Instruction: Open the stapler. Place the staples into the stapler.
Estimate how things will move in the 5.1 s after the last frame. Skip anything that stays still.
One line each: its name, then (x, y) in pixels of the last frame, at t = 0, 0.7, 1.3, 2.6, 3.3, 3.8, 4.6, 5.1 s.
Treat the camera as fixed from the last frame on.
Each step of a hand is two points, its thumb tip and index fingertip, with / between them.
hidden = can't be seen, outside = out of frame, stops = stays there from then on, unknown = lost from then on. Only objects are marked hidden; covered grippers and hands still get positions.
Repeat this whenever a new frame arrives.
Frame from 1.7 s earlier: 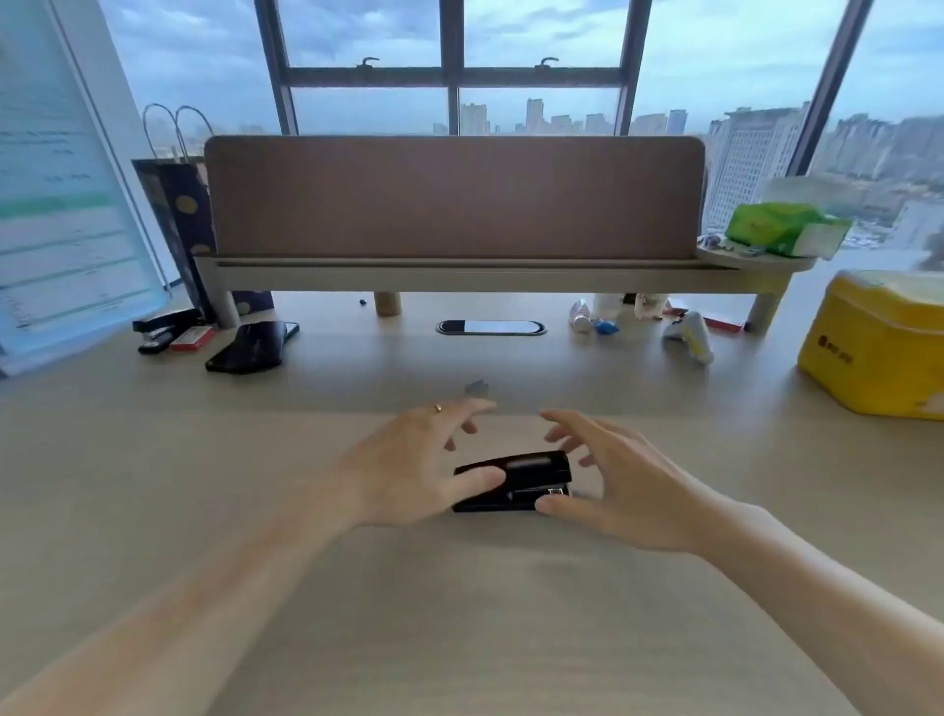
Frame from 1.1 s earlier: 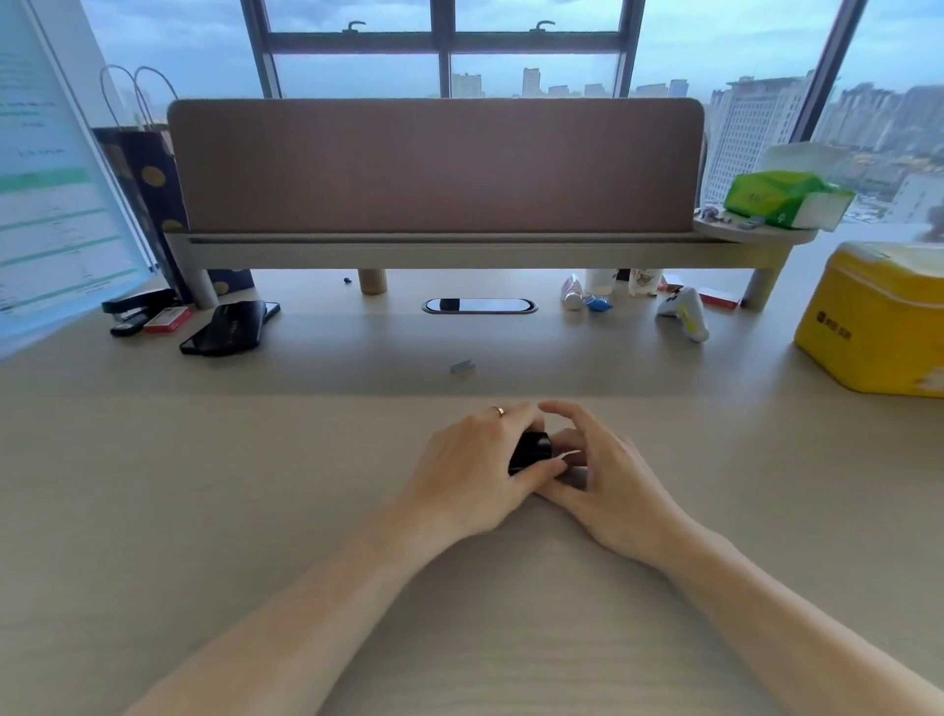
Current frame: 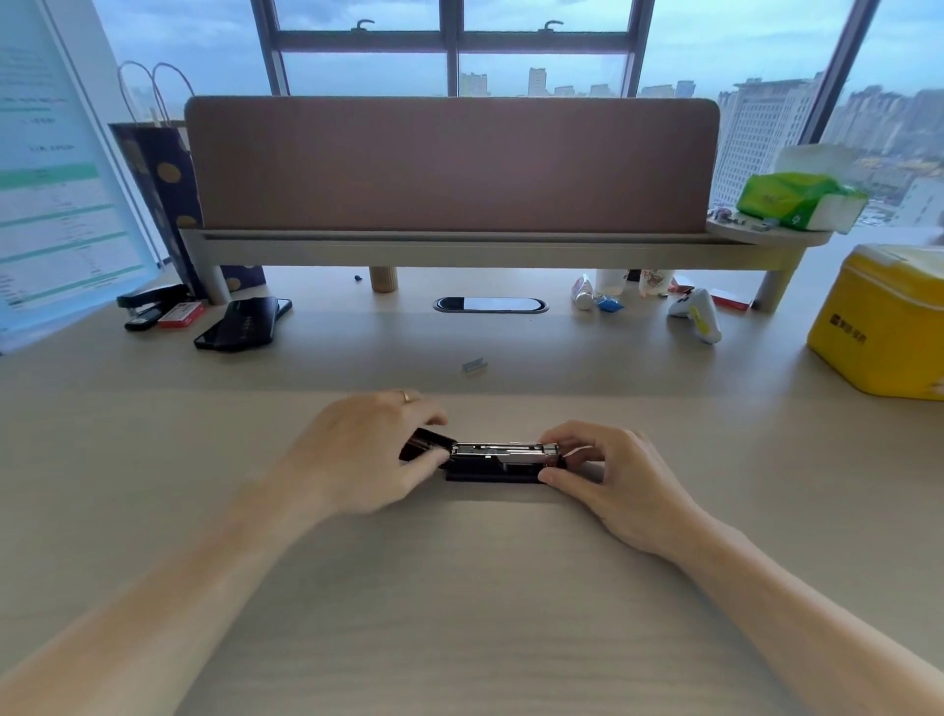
black stapler: (487, 461) (471, 459) (471, 459) (471, 459) (496, 465) (504, 466) (509, 463) (488, 461)
small silver strip of staples: (475, 366) (475, 366) (479, 360) (523, 396) (525, 443) stops
left hand: (445, 444)/(449, 425) (468, 361)/(456, 371) (469, 358)/(472, 350) (515, 405)/(508, 396) (519, 444)/(521, 442) (527, 449)/(535, 444) (512, 456)/(510, 449) (457, 471)/(458, 435)
right hand: (545, 475)/(540, 454) (559, 400)/(548, 406) (524, 393)/(521, 389) (537, 401)/(538, 399) (548, 462)/(547, 455) (551, 462)/(556, 453) (553, 463)/(558, 451) (551, 463)/(555, 442)

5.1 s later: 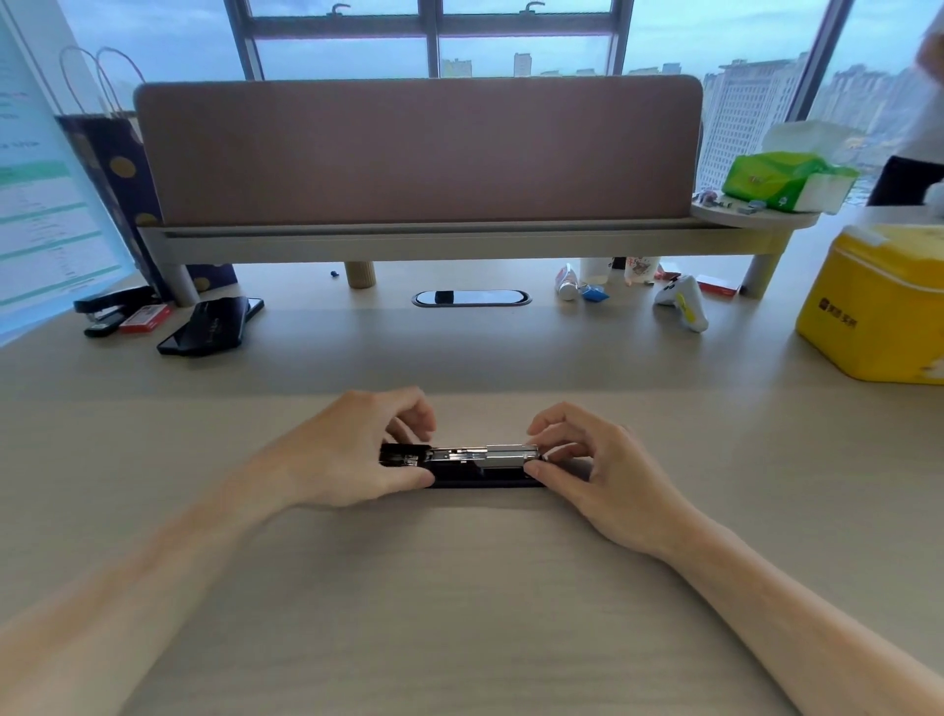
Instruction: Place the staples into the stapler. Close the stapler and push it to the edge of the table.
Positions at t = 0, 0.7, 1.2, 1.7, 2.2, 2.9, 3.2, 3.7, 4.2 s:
black stapler: (465, 466) (476, 462) (489, 450) (503, 455) (522, 457) (517, 455) (493, 452) (447, 414) (399, 344)
left hand: (431, 479)/(432, 440) (423, 449)/(433, 390) (512, 445)/(514, 410) (537, 403)/(513, 441) (536, 387)/(518, 437) (539, 389)/(500, 439) (479, 470)/(472, 431) (431, 437)/(406, 410) (393, 358)/(374, 341)
right hand: (531, 466)/(534, 444) (535, 463)/(528, 453) (532, 462)/(526, 431) (528, 465)/(533, 406) (528, 469)/(535, 393) (525, 479)/(534, 395) (509, 495)/(527, 404) (489, 494)/(519, 405) (454, 440)/(469, 375)

